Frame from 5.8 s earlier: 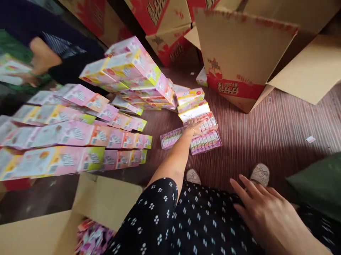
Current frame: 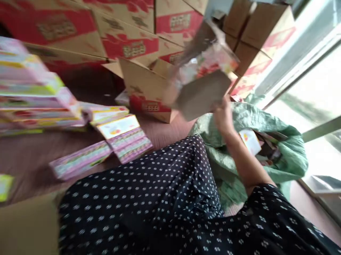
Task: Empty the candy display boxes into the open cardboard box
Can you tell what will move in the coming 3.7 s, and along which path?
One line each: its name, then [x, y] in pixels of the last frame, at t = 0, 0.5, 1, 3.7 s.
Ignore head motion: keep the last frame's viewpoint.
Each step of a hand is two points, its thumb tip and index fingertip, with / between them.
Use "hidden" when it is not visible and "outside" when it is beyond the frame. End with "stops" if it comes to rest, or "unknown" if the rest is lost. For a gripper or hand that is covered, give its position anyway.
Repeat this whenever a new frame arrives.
purple candy display box: [133, 149] [133, 149] hidden outside

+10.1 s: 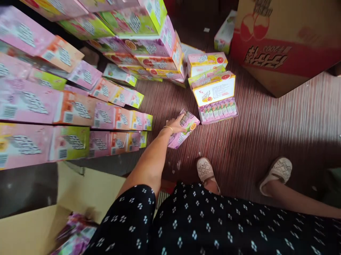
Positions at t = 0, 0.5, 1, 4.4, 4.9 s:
purple candy display box: [183, 130] outside hidden hidden hidden

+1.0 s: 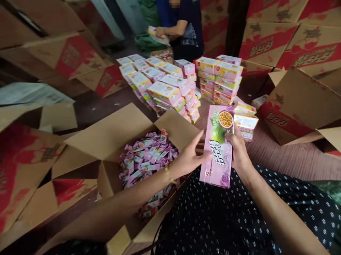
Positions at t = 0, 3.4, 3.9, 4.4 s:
purple candy display box: hidden [104, 118] [101, 142] [95, 107]
left hand: [208, 153]/[207, 130] [102, 138]/[108, 137] unknown

